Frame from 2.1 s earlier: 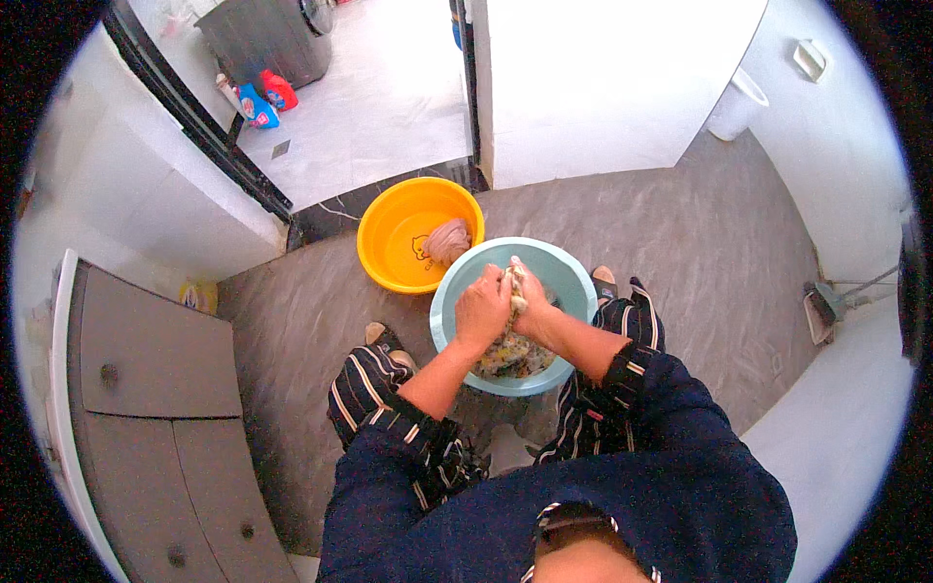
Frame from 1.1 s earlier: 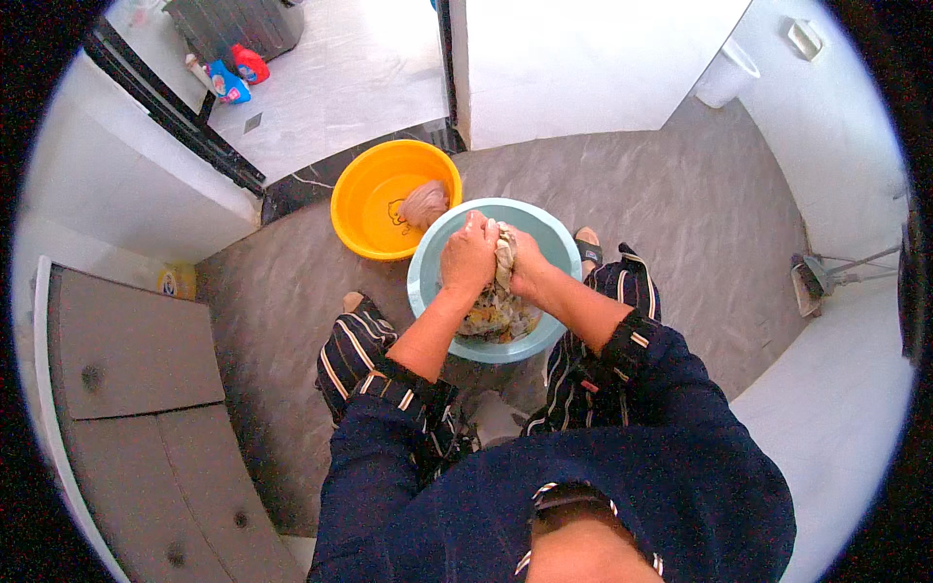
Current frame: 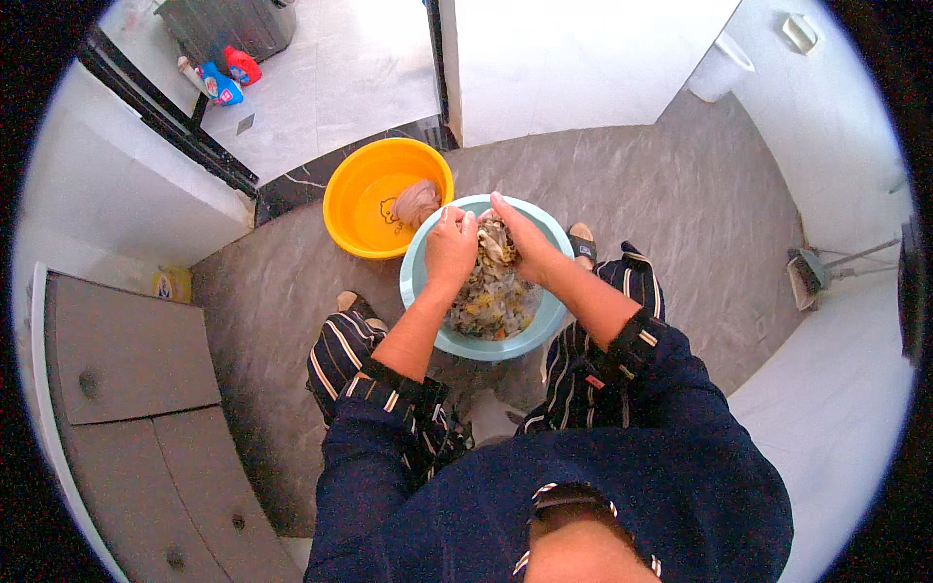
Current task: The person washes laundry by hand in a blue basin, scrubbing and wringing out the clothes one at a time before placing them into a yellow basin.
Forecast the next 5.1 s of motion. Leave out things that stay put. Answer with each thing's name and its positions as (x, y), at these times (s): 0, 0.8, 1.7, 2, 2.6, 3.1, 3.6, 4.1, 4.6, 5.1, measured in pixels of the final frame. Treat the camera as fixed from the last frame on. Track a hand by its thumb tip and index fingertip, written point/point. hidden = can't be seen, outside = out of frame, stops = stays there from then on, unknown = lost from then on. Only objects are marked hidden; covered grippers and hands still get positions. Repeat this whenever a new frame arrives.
multicolored patterned garment: (493, 286) (490, 293) (493, 293) (501, 304) (495, 298) (502, 286) (472, 276) (489, 295) (486, 300) (493, 302)
left hand: (471, 215)/(462, 219) (481, 218)/(471, 226) (480, 222)/(472, 228) (503, 240)/(494, 243) (487, 225)/(474, 229) (501, 228)/(476, 198) (458, 202)/(446, 204) (482, 221)/(470, 227) (483, 222)/(474, 236) (493, 218)/(480, 234)
right hand: (490, 202)/(477, 217) (487, 210)/(472, 227) (490, 214)/(476, 230) (488, 213)/(476, 229) (484, 217)/(467, 227) (508, 183)/(470, 198) (483, 196)/(446, 213) (481, 208)/(459, 218) (482, 211)/(462, 228) (488, 207)/(470, 218)

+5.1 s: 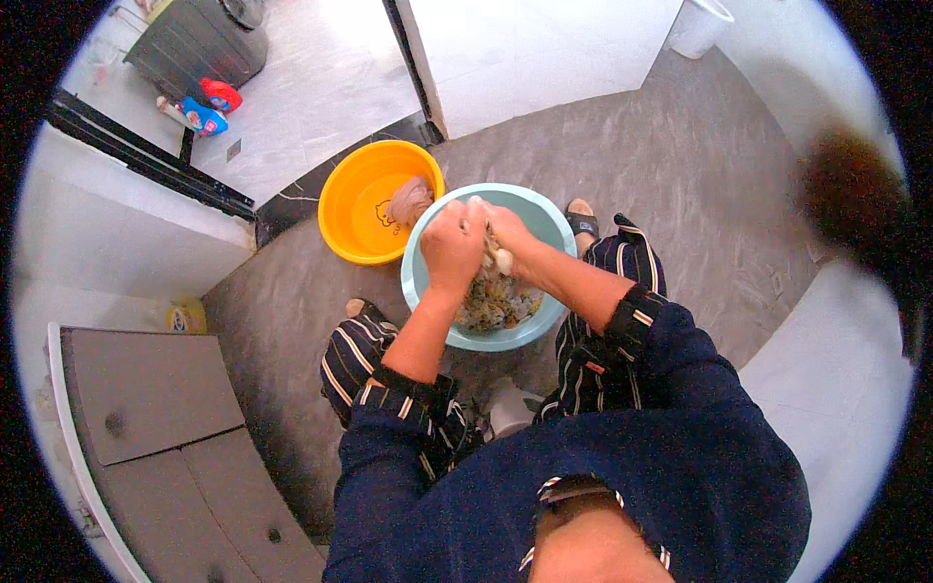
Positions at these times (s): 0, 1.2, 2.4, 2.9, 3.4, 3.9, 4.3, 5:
multicolored patterned garment: (494, 290) (470, 246) (495, 268) (498, 262) (495, 288) (493, 286) (490, 280) (509, 273)
left hand: (482, 206)/(471, 224) (441, 195)/(426, 178) (462, 222)/(446, 226) (464, 251)/(451, 249) (499, 307)/(480, 280) (483, 294)/(473, 275) (490, 308)/(479, 297) (467, 257)/(486, 255)
right hand: (478, 195)/(463, 208) (471, 191)/(453, 212) (503, 215)/(491, 226) (500, 261)/(500, 255) (497, 276)/(500, 257) (496, 280)/(500, 272) (500, 293)/(505, 285) (519, 239)/(514, 236)

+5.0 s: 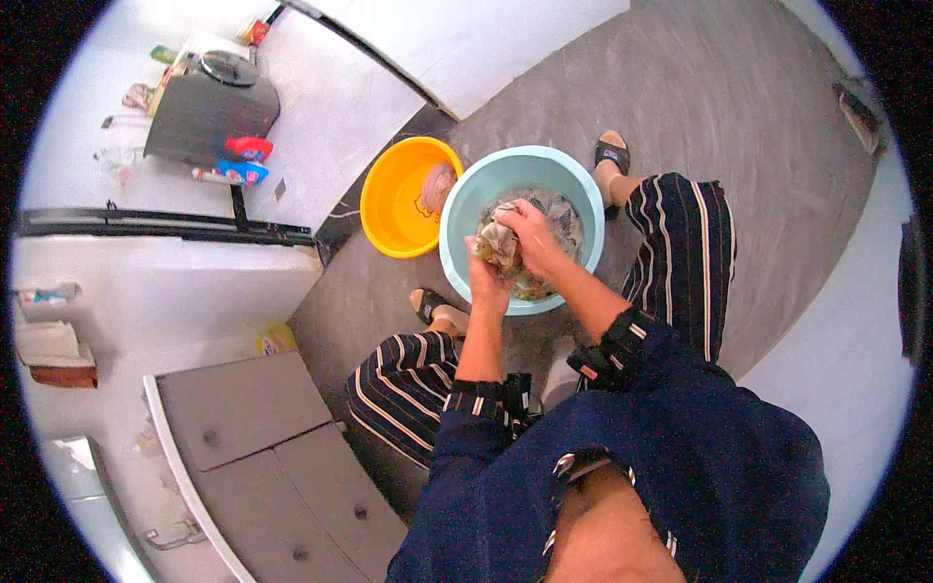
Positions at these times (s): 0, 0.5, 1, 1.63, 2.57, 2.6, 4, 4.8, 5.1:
multicolored patterned garment: (510, 248) (509, 243) (559, 233) (539, 246) (512, 251) (508, 251) (522, 247) (513, 261) (513, 258)
left hand: (469, 243)/(493, 233) (440, 226)/(454, 230) (550, 240)/(537, 243) (505, 229)/(499, 241) (476, 241)/(473, 239) (480, 245)/(475, 242) (510, 243)/(499, 247) (500, 243)/(487, 248) (525, 254)/(512, 251)
right hand: (501, 215)/(499, 212) (510, 205)/(509, 205) (536, 221)/(515, 227) (513, 224)/(498, 235) (524, 222)/(521, 226) (525, 225)/(520, 231) (516, 219)/(496, 225) stops

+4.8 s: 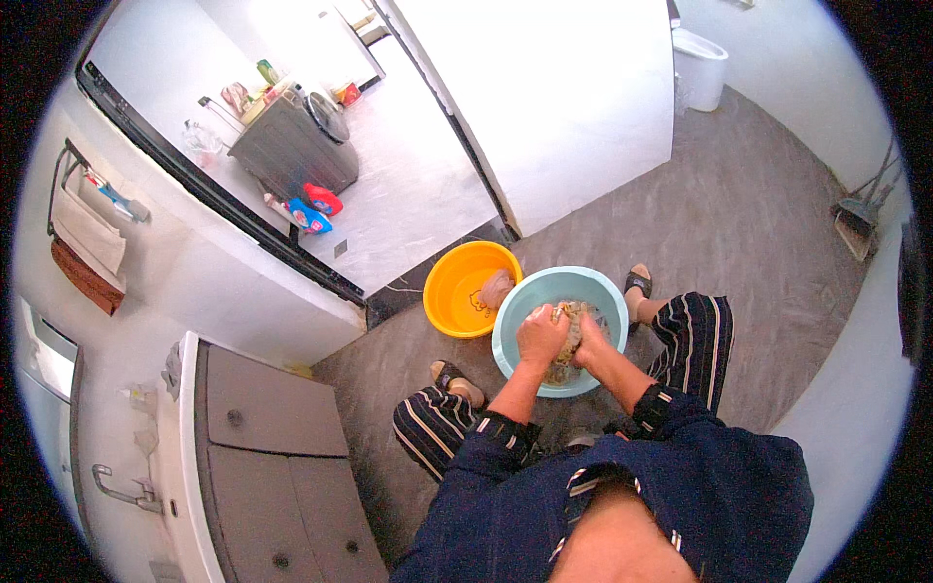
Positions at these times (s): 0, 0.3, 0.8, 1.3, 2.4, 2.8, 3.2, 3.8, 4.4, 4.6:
multicolored patterned garment: (569, 334) (569, 331) (561, 350) (541, 345) (563, 336) (568, 336) (567, 345) (568, 346) (556, 331) (555, 327)
left hand: (567, 315)/(556, 318) (584, 322)/(574, 321) (560, 322)/(553, 328) (586, 317)/(578, 318) (590, 325)/(583, 321) (542, 334)/(534, 337) (569, 377)/(555, 351) (564, 362)/(556, 359) (534, 325)/(551, 320) (537, 324)/(533, 318)
right hand: (574, 309)/(559, 310) (570, 309)/(558, 311) (563, 317)/(551, 320) (555, 336)/(553, 331) (588, 308)/(571, 311) (597, 315)/(596, 317) (571, 354)/(582, 325) (573, 346)/(578, 345) (565, 325)/(556, 311) (574, 309)/(567, 299)

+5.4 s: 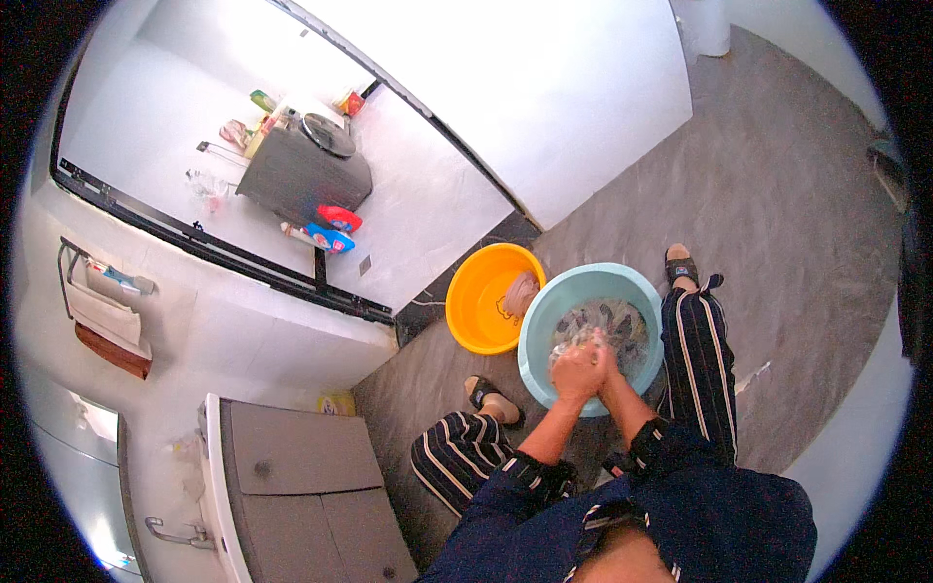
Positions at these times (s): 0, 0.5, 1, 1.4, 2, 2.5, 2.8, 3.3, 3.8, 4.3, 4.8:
multicolored patterned garment: (590, 338) (589, 344) (586, 350) (576, 361) (558, 367) (590, 359) (594, 344) (603, 344) (560, 380) stops
left hand: (595, 348)/(587, 348) (596, 351)/(586, 357) (576, 364)/(574, 362) (565, 374)/(570, 361) (530, 353)/(527, 349) (590, 346)/(580, 352) (616, 347)/(605, 348) (507, 347)/(502, 328) (541, 359)/(552, 361) (238, 419)/(238, 378) (529, 363)/(536, 366)
right hand: (594, 330)/(578, 337) (598, 329)/(585, 338) (583, 324)/(582, 322) (583, 325)/(580, 318) (576, 339)/(583, 332) (598, 336)/(584, 336) (602, 333)/(589, 332) (560, 347)/(552, 349) (557, 351)/(551, 352) (578, 353)/(574, 356) (554, 359)/(551, 362)

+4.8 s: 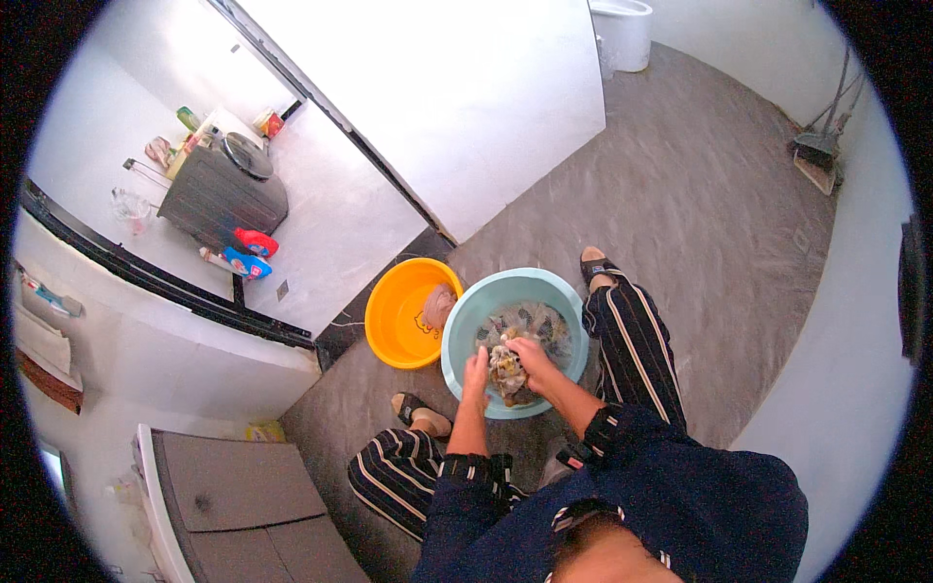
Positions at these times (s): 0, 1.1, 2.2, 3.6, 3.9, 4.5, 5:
multicolored patterned garment: (509, 369) (518, 372) (503, 368) (513, 358) (507, 364) (524, 356) (518, 354)
left hand: (480, 347)/(486, 351) (514, 338)/(499, 330) (519, 353)/(514, 360) (547, 355)/(535, 358) (493, 349)/(491, 355) (503, 340)/(506, 339) (538, 357)/(531, 348)
right hand: (505, 343)/(502, 346) (525, 328)/(512, 331) (519, 346)/(509, 349) (526, 325)/(510, 332) (513, 338)/(503, 339) (521, 333)/(513, 332) (538, 326)/(517, 335)

